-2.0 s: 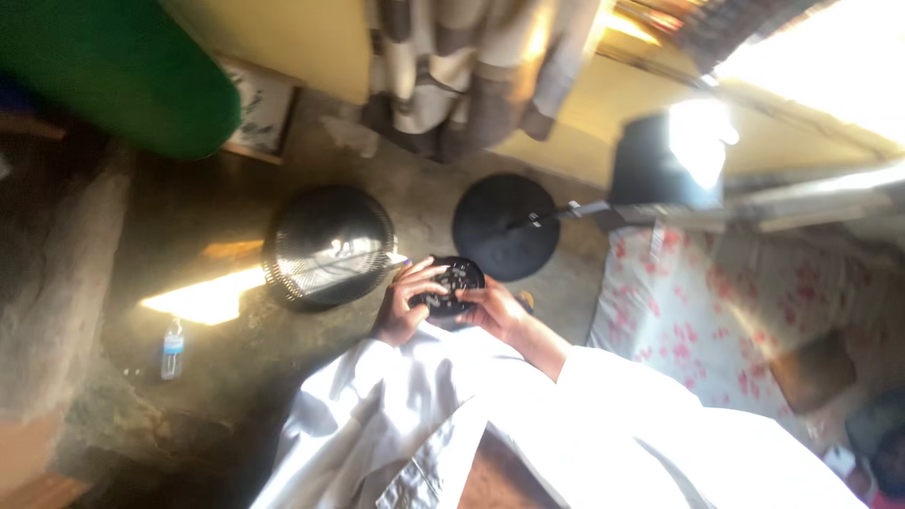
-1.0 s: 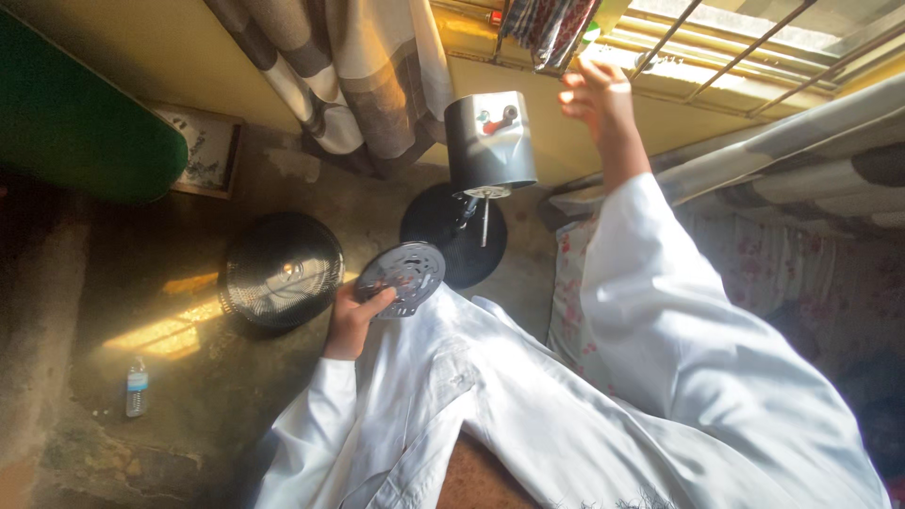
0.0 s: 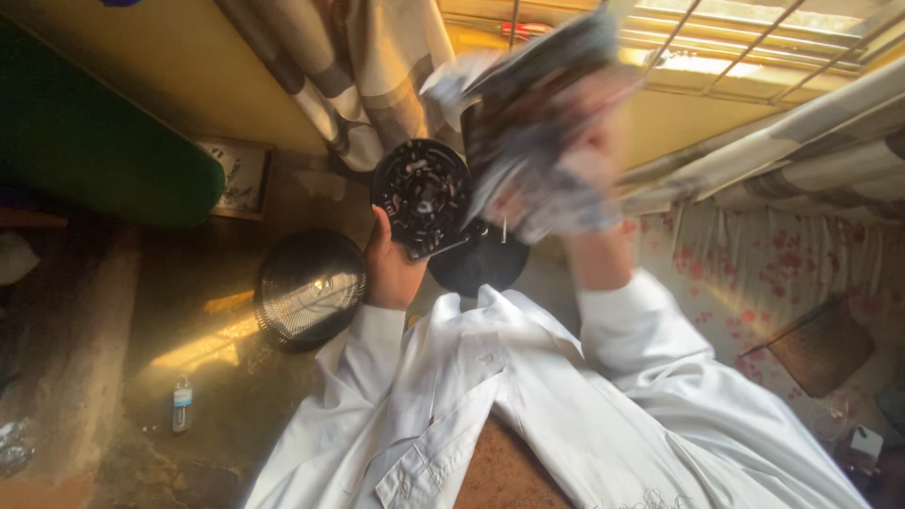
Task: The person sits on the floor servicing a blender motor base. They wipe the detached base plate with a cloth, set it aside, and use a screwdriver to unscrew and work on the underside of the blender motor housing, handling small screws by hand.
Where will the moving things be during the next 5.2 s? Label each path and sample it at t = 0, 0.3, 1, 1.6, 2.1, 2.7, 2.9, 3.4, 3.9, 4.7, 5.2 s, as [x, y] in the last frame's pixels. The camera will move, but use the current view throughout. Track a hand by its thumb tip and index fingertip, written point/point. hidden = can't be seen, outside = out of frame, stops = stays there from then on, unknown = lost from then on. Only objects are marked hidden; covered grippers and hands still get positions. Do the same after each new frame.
round black perforated plate: [423, 195] [419, 226] [339, 188] [331, 217] [334, 226] [339, 239] [340, 248] [345, 246] [342, 251] [402, 279] [376, 234]
blue and red checkered cloth: [534, 127] [431, 143] [375, 169] [393, 228] [393, 208] [418, 218] [432, 263] [398, 221] [393, 226] [428, 228] [434, 246]
left hand: [369, 210]/[412, 180] [371, 229]/[424, 184] [301, 250]/[353, 196] [306, 237]/[297, 225] [311, 239]/[338, 187] [298, 279]/[287, 223] [284, 280]/[280, 221] [316, 277]/[316, 219] [325, 292]/[331, 235] [407, 291]/[408, 277] [341, 255]/[330, 225]
right hand: [536, 152]/[543, 104] [410, 187]/[411, 136] [360, 194]/[343, 160] [388, 228]/[379, 202] [396, 287]/[372, 263] [407, 286]/[411, 280] [444, 282]/[437, 270] [379, 311]/[366, 275] [373, 298]/[372, 263] [421, 219]/[407, 209] [434, 222]/[428, 217]

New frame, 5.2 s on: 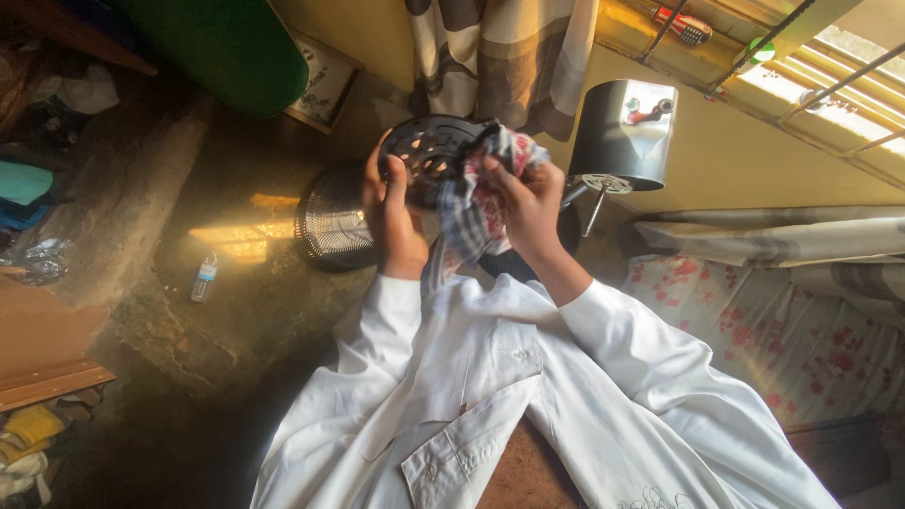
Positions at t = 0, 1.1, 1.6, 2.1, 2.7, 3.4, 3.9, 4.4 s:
round black perforated plate: [431, 160] [434, 158] [459, 227] [466, 178] [426, 153] [417, 111] [422, 140] [514, 150]
blue and red checkered cloth: [481, 195] [435, 216] [502, 226] [511, 222] [537, 186] [445, 168] [467, 193] [537, 196]
left hand: [392, 164]/[392, 136] [345, 235]/[404, 186] [475, 230]/[467, 254] [427, 179]/[439, 161] [374, 172]/[387, 135] [335, 197]/[372, 157] [403, 187]/[403, 135] [467, 180]/[478, 170]
right hand: [491, 169]/[487, 162] [408, 292]/[399, 240] [496, 141]/[510, 174] [543, 134]/[520, 150] [552, 138]/[553, 159] [385, 243]/[419, 213] [486, 117]/[471, 130] [587, 107]/[554, 135]

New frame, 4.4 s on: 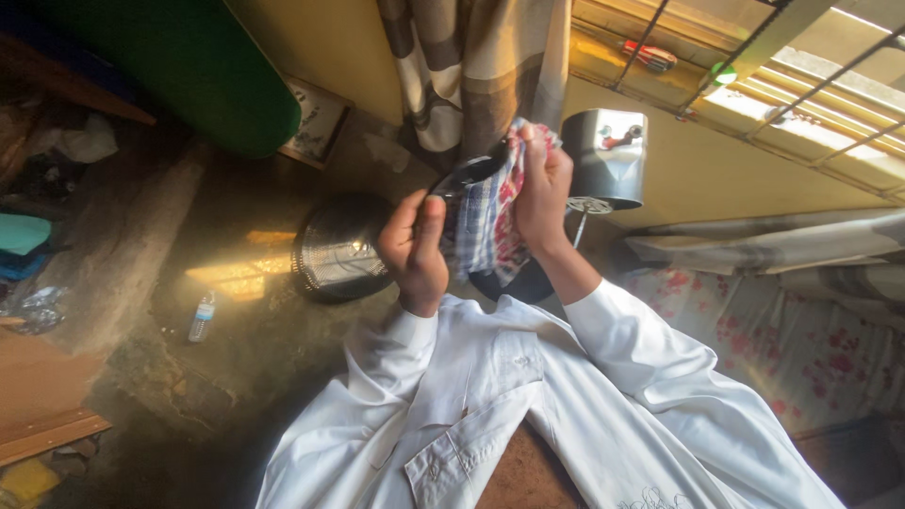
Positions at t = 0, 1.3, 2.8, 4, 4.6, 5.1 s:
round black perforated plate: [470, 173] [491, 198] [494, 148] [415, 153] [428, 134] [425, 142]
blue and red checkered cloth: [495, 209] [550, 152] [529, 198] [456, 179] [456, 181] [463, 193]
left hand: [431, 199]/[441, 191] [499, 220]/[504, 199] [423, 144]/[468, 122] [422, 182]/[433, 106] [394, 152]/[419, 124] [393, 134]/[424, 100]
right hand: [526, 134]/[504, 158] [531, 136]/[530, 109] [534, 162]/[538, 148] [425, 205]/[439, 158] [413, 233]/[432, 170] [453, 219]/[450, 192]

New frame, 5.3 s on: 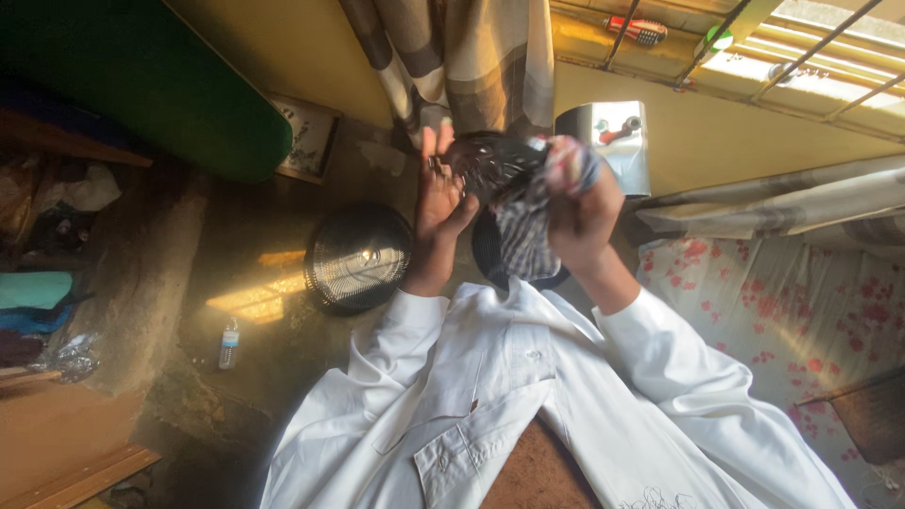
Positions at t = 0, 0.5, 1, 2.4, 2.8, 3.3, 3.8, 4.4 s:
round black perforated plate: [491, 167] [456, 159] [458, 154] [443, 174] [446, 184] [427, 160] [431, 153] [445, 159]
blue and red checkered cloth: [537, 209] [535, 161] [477, 206] [486, 173] [486, 183] [478, 193] [484, 190] [465, 214]
left hand: [467, 204]/[435, 141] [414, 185]/[431, 144] [437, 206]/[446, 169] [411, 209]/[434, 191] [414, 219]/[434, 204] [379, 195]/[406, 164] [376, 184]/[408, 151] [409, 205]/[430, 203]
right hand: [551, 176]/[547, 159] [525, 179]/[524, 148] [475, 211]/[466, 193] [479, 211]/[475, 185] [482, 193]/[475, 173] [478, 210]/[463, 187] [483, 238]/[463, 211] [462, 236]/[444, 212]

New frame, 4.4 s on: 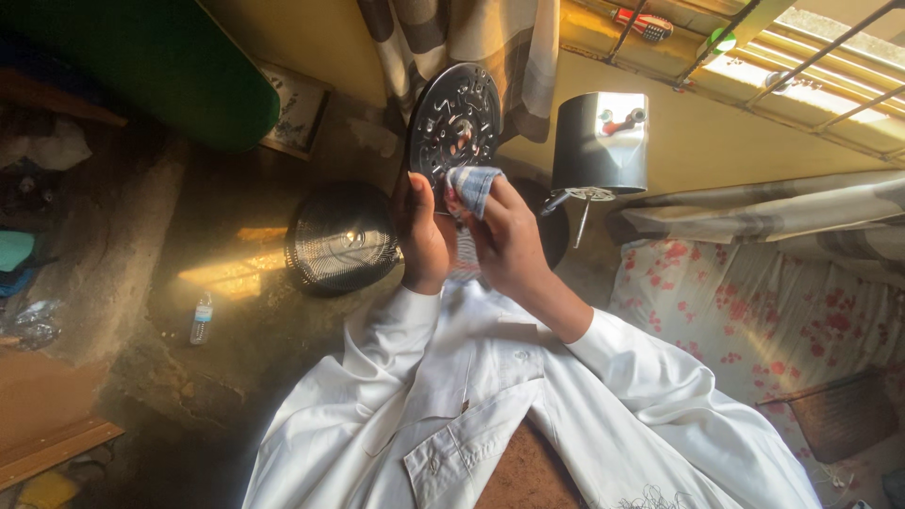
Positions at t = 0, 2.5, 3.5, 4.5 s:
round black perforated plate: [455, 134] [493, 241] [585, 263] [596, 237]
blue and red checkered cloth: [470, 195] [702, 4] [729, 96] [729, 96]
left hand: [414, 180]/[435, 179] [456, 244]/[462, 228] [540, 254]/[544, 234] [585, 243]/[592, 248]
right hand: [469, 215]/[454, 188] outside [608, 278]/[613, 267] [615, 250]/[621, 238]

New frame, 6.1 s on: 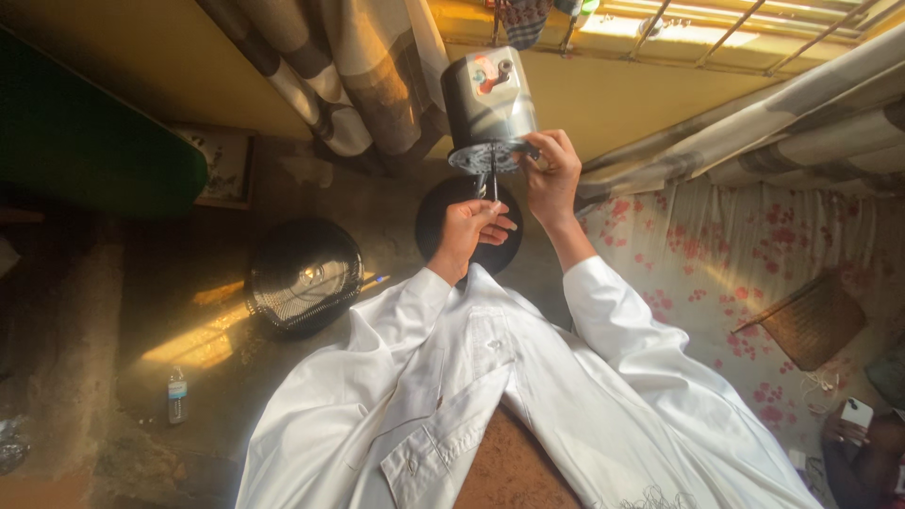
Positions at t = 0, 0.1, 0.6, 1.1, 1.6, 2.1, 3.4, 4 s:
round black perforated plate: [491, 156] [490, 154] [486, 166] [486, 166] [497, 173] [497, 156] [482, 179] [482, 179]
blue and red checkered cloth: [522, 21] [522, 21] [522, 21] outside [604, 169] [510, 191] [559, 75] [547, 147]
left hand: [496, 205]/[505, 212] [494, 206]/[505, 211] [495, 231]/[504, 229] [465, 218]/[469, 215] [482, 182]/[484, 152] [482, 164]/[490, 136] [503, 209]/[512, 207] [497, 202]/[506, 202]
right hand: [516, 154]/[523, 138] [516, 151]/[524, 136] [549, 29]/[572, 21] outside [618, 167]/[645, 169] [517, 176]/[530, 159] [526, 145]/[516, 118] [547, 102]/[547, 117]

